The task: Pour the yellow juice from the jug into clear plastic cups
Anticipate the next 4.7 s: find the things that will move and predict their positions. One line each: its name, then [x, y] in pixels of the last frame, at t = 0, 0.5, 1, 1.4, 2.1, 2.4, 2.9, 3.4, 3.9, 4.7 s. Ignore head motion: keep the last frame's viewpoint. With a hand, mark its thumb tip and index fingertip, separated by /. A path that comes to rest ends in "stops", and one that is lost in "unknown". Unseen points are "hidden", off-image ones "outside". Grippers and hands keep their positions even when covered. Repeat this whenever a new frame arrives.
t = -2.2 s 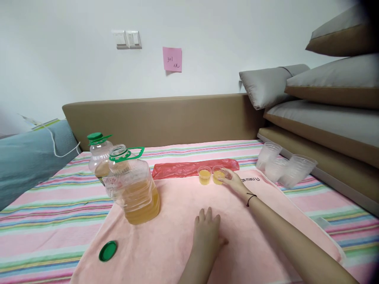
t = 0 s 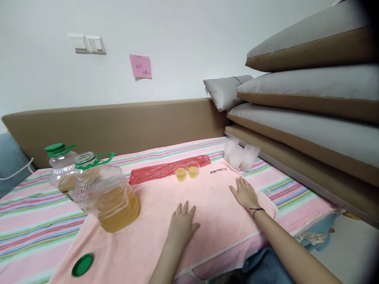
small clear plastic cup: hidden hidden hidden hidden hidden hidden hidden hidden [234, 144] [195, 205]
left hand: [197, 225]/[195, 207] [187, 215]/[175, 202] [189, 206]/[174, 195] [188, 208]/[173, 197] [197, 219]/[200, 218] [196, 214]/[199, 213] [223, 182]/[227, 179] [230, 142]/[225, 142] [226, 140]/[217, 138] [195, 217]/[180, 193]
right hand: [231, 186]/[236, 179] [229, 193]/[231, 184] [225, 195]/[226, 187] [225, 195]/[226, 187] [242, 155]/[240, 152] [240, 155]/[236, 154] [240, 155]/[242, 150] [247, 149]/[241, 151] [246, 150]/[244, 143] [194, 214]/[197, 191]

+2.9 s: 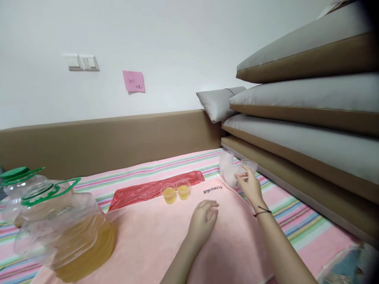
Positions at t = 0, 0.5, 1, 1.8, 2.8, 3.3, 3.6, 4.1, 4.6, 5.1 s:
small clear plastic cup: hidden hidden [225, 165] [178, 245] [180, 255] [181, 247] [180, 243] [180, 241] [181, 242] [174, 256]
left hand: [215, 211]/[220, 207] [224, 159]/[220, 158] [215, 161]/[208, 156] [177, 266]/[163, 227] [182, 265]/[176, 242] [181, 262]/[173, 233] [176, 256]/[173, 231] [177, 253]/[175, 234] [176, 261]/[168, 226] [98, 267]/[97, 250]
right hand: [237, 174]/[239, 167] [243, 167]/[238, 168] [239, 173]/[238, 164] [175, 262]/[183, 224] [180, 267]/[181, 243] [182, 261]/[183, 235] [182, 255]/[184, 233] [184, 253]/[185, 240] [189, 249]/[187, 235] [200, 234]/[200, 230]

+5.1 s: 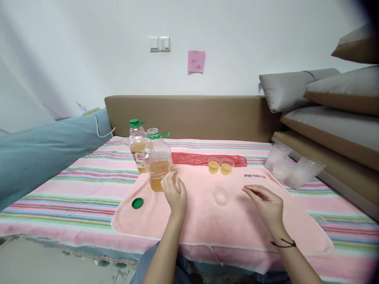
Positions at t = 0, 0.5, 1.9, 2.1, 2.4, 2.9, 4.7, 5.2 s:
open juice jug with green handle: [158, 162] [159, 163] [159, 161] [159, 162] [161, 163] [160, 163] [339, 209] [315, 223]
left hand: [178, 180]/[177, 172] [158, 171]/[147, 171] [168, 173]/[149, 169] [167, 174]/[150, 168] [166, 176]/[150, 166] [167, 176]/[153, 167] [328, 283]/[287, 191] [296, 260]/[280, 202]
right hand: [247, 190]/[246, 189] [181, 143]/[180, 146] [159, 152]/[158, 145] [157, 158]/[156, 146] [162, 155]/[161, 148] [158, 157]/[159, 146] unknown

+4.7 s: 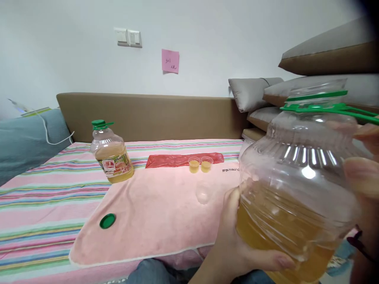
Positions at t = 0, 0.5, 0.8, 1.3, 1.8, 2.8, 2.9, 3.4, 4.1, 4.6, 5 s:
open juice jug with green handle: [299, 193] [282, 209] [270, 220] [261, 237] [254, 244] [252, 256] [252, 256] [252, 257] [258, 263] stops
left hand: [303, 272]/[259, 184] [273, 251]/[254, 195] [268, 273]/[262, 210] [265, 276]/[260, 226] [261, 283]/[265, 247] [247, 269]/[259, 254] [246, 270]/[260, 257] [243, 267]/[275, 262] [245, 272]/[291, 279] [240, 268]/[277, 257] [239, 269]/[277, 255]

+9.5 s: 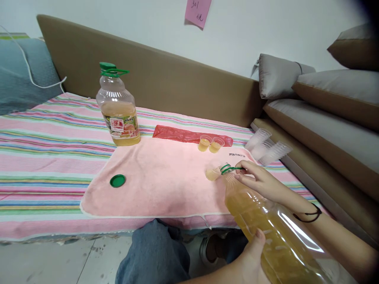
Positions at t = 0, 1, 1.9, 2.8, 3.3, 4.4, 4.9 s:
open juice jug with green handle: [274, 228] [274, 228] [274, 228] [268, 216] [271, 187] [138, 144] [138, 143]
right hand: [236, 173]/[241, 178] [236, 174]/[240, 178] [236, 174]/[240, 178] [249, 162]/[249, 161] [322, 159]/[325, 154] [156, 134]/[148, 123] [203, 126]/[201, 110]

